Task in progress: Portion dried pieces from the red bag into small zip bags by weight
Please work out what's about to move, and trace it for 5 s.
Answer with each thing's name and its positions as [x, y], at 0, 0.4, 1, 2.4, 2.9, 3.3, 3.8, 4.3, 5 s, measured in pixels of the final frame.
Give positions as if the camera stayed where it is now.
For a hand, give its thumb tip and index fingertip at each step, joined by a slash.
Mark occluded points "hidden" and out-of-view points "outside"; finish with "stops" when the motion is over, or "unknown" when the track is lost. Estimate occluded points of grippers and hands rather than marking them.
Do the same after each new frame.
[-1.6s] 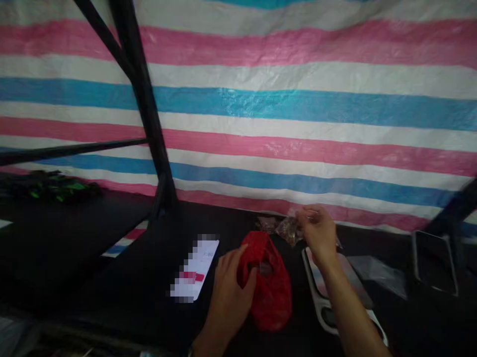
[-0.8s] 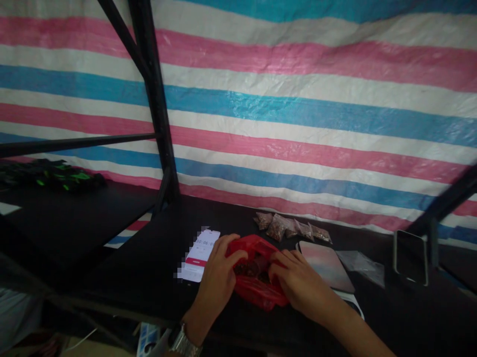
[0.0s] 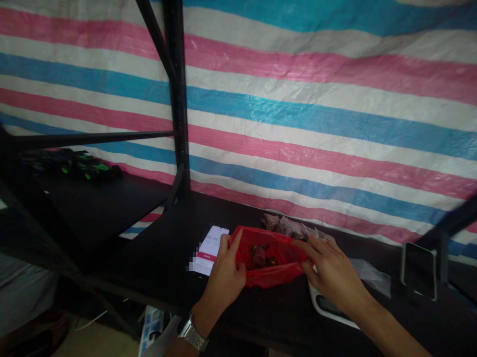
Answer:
small clear zip bag: [360, 271] [360, 271] [360, 271] [329, 255] [256, 270] [273, 251] [268, 251] [260, 266] [265, 270]
left hand: [236, 262]/[242, 228] [239, 266]/[246, 231] [245, 263]/[254, 240] [286, 308]/[283, 271] [248, 275]/[252, 246] [279, 255]/[282, 235] [282, 267]/[274, 229] [262, 253]/[268, 242] [278, 270]/[270, 247]
right hand: [307, 258]/[291, 244] [315, 264]/[293, 237] [320, 265]/[302, 248] [339, 276]/[334, 283] [265, 263]/[271, 271] [282, 242]/[288, 248] [273, 243]/[277, 247] [264, 246]/[261, 253] [276, 267]/[269, 272]

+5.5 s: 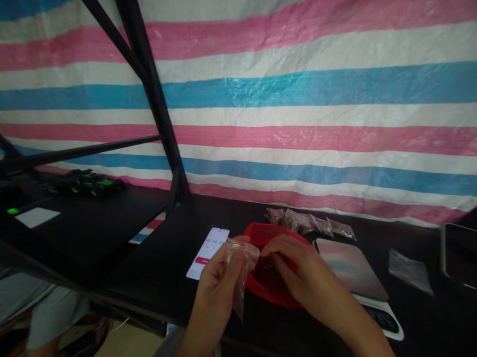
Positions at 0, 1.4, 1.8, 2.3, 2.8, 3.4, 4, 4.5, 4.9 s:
red plastic bag: [274, 264] [283, 268] [282, 260] [282, 260] [281, 260] [276, 254] [265, 258] stops
small clear zip bag: [240, 273] [248, 263] [241, 257] [238, 253] [238, 255] [236, 251] [227, 256] [259, 260] [256, 258]
small clear scoop cup: hidden hidden hidden hidden hidden [272, 259] [283, 262] [285, 266] [283, 252]
left hand: [244, 244]/[254, 243] [263, 270]/[249, 241] [262, 255]/[249, 237] [266, 254]/[257, 241] [260, 256]/[253, 242] [256, 248]/[243, 234] [246, 251]/[221, 225] [266, 262]/[263, 241] [258, 261]/[259, 240]
right hand: [272, 253]/[255, 256] [309, 282]/[290, 266] [302, 283]/[285, 263] [291, 284]/[275, 268] [294, 279]/[285, 258] [279, 268]/[270, 254] [287, 270]/[277, 258] [296, 275]/[283, 266] [287, 260]/[275, 248]

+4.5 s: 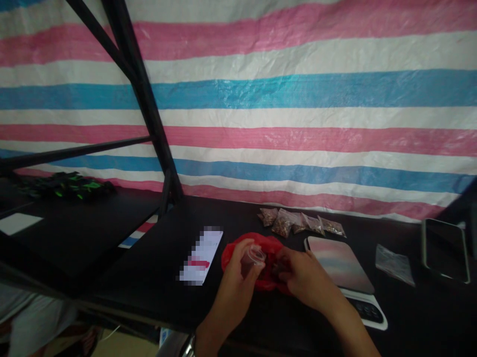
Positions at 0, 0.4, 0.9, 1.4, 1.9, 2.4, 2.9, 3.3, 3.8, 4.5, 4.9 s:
small clear zip bag: [252, 260] [249, 259] [253, 260] [236, 249] [235, 255] [236, 265] [229, 260] [231, 250] [248, 260] [226, 268] [236, 272]
small clear scoop cup: [277, 266] [275, 252] [258, 254] [260, 251] [267, 253] [258, 256] [259, 262] [257, 252] [254, 251] [262, 256] [258, 262]
left hand: [258, 262]/[255, 242] [251, 261]/[251, 240] [259, 266]/[260, 245] [241, 246]/[243, 235] [245, 247]/[247, 239] [242, 245]/[246, 257] [226, 235]/[231, 243] [240, 244]/[236, 233] [254, 263]/[249, 240] [229, 257]/[230, 251] [251, 279]/[233, 252]
right hand: [288, 274]/[275, 265] [278, 259]/[267, 248] [270, 257]/[242, 246] [264, 253]/[250, 246] [282, 263]/[263, 249] [272, 256]/[255, 246] [267, 269]/[247, 262] [263, 258]/[251, 247] [265, 253]/[244, 250] [275, 254]/[261, 243] [272, 264]/[254, 256]

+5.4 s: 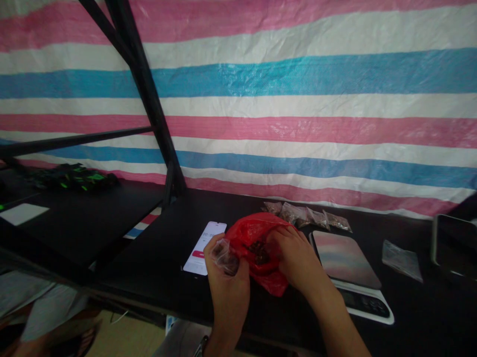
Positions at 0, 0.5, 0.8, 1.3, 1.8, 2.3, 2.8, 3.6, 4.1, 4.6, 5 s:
red plastic bag: [259, 250] [261, 259] [261, 257] [260, 259] [260, 265] [260, 265] [260, 265] [263, 260] [270, 252] [270, 249] [268, 245]
small clear zip bag: [226, 257] [227, 254] [223, 249] [221, 247] [240, 259] [245, 264] [243, 257] [221, 262] [233, 255] [239, 251] [234, 245]
small clear scoop cup: [270, 249] [261, 257] [259, 263] [256, 254] [257, 242] [251, 259] [257, 246] [272, 259] [271, 249] [270, 248] [272, 242]
left hand: [245, 252]/[223, 236] [248, 254]/[224, 235] [244, 247]/[222, 229] [241, 245]/[222, 227] [249, 255]/[247, 240] [252, 264]/[251, 248] [248, 255]/[249, 241] [234, 263]/[226, 248] [249, 259]/[240, 242] [251, 255]/[247, 240] [247, 249]/[239, 232]
right hand: [284, 250]/[267, 245] [269, 262]/[253, 255] [268, 268]/[250, 264] [262, 264]/[250, 254] [260, 249]/[248, 236] [262, 264]/[236, 257] [267, 249]/[245, 243] [286, 269]/[271, 260] [285, 260]/[269, 248] [278, 254]/[267, 243] [271, 250]/[260, 238]

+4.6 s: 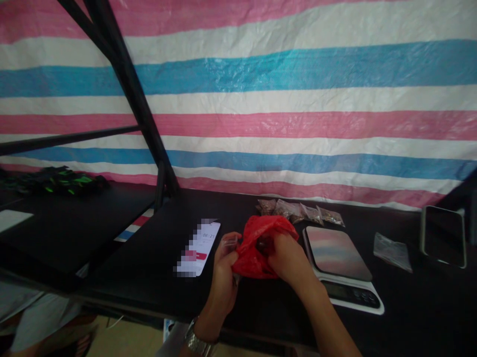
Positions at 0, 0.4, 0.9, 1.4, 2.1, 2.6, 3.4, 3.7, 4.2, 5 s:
red plastic bag: [262, 247] [260, 243] [256, 242] [256, 242] [256, 249] [262, 245] [257, 242] [259, 241] [241, 238] [241, 238]
small clear zip bag: [231, 250] [227, 244] [232, 250] [237, 258] [223, 251] [236, 253] [231, 246] [230, 242] [223, 264] [244, 253]
small clear scoop cup: [265, 245] [266, 240] [246, 234] [239, 252] [263, 246] [271, 244] [268, 240] [264, 234] [258, 236] [245, 247]
left hand: [244, 253]/[240, 239] [240, 247]/[232, 231] [240, 249]/[236, 233] [245, 258]/[243, 236] [235, 252]/[231, 238] [244, 254]/[243, 234] [239, 247]/[235, 230] [244, 247]/[232, 223] [235, 260]/[214, 234] [251, 254]/[246, 234]
right hand: [272, 251]/[261, 240] [265, 247]/[254, 236] [251, 243]/[241, 228] [252, 255]/[220, 251] [272, 251]/[257, 244] [279, 250]/[263, 238] [272, 248]/[258, 237] [266, 242]/[259, 232] [261, 243]/[255, 234] [253, 249]/[230, 245]

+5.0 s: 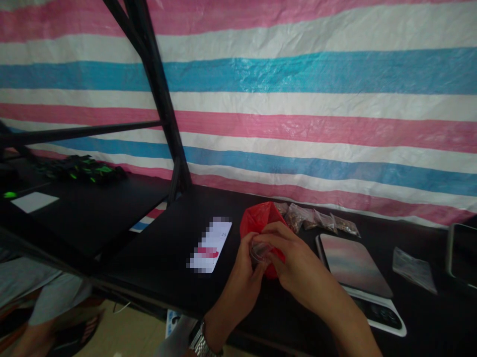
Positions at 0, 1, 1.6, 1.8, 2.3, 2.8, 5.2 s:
small clear zip bag: [258, 255] [256, 244] [268, 252] [275, 252] [266, 259] [274, 265] [347, 261]
small clear scoop cup: [262, 249] hidden hidden hidden hidden hidden [270, 239]
left hand: [265, 256]/[260, 236] [250, 250]/[250, 224] [259, 241]/[257, 222] [274, 238]/[276, 231] [262, 239]/[267, 249] [268, 244]/[276, 259] unknown
right hand: [269, 251]/[246, 245] [261, 230]/[253, 235] [280, 237]/[275, 224] [284, 231]/[280, 219] [272, 235]/[270, 224] [270, 238]/[269, 232] [376, 231]/[363, 229]

